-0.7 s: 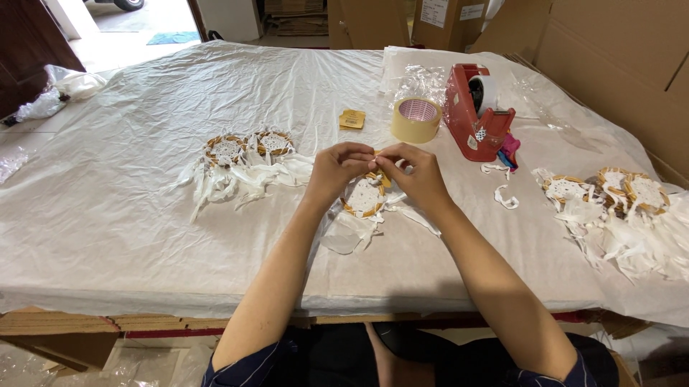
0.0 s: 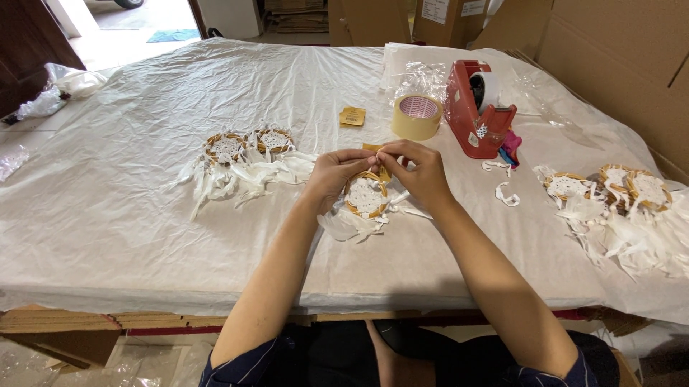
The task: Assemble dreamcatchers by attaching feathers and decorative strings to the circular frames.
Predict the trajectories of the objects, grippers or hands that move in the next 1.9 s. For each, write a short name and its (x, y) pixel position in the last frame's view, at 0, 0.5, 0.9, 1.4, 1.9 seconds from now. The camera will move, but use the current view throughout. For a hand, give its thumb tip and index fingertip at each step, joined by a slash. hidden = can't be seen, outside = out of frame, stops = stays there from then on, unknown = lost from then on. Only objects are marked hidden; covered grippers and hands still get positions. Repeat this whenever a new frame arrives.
small yellow-brown paper tag: (379, 164) (378, 152) (372, 156) (367, 151) (373, 151)
left hand: (382, 161)/(376, 153) (374, 156)/(359, 146) (373, 158)/(360, 148) (375, 158)/(361, 147) (376, 166)/(370, 140)
right hand: (378, 155)/(376, 152) (384, 151)/(384, 138) (377, 156)/(376, 146) (379, 151)/(375, 150) (380, 160)/(383, 151)

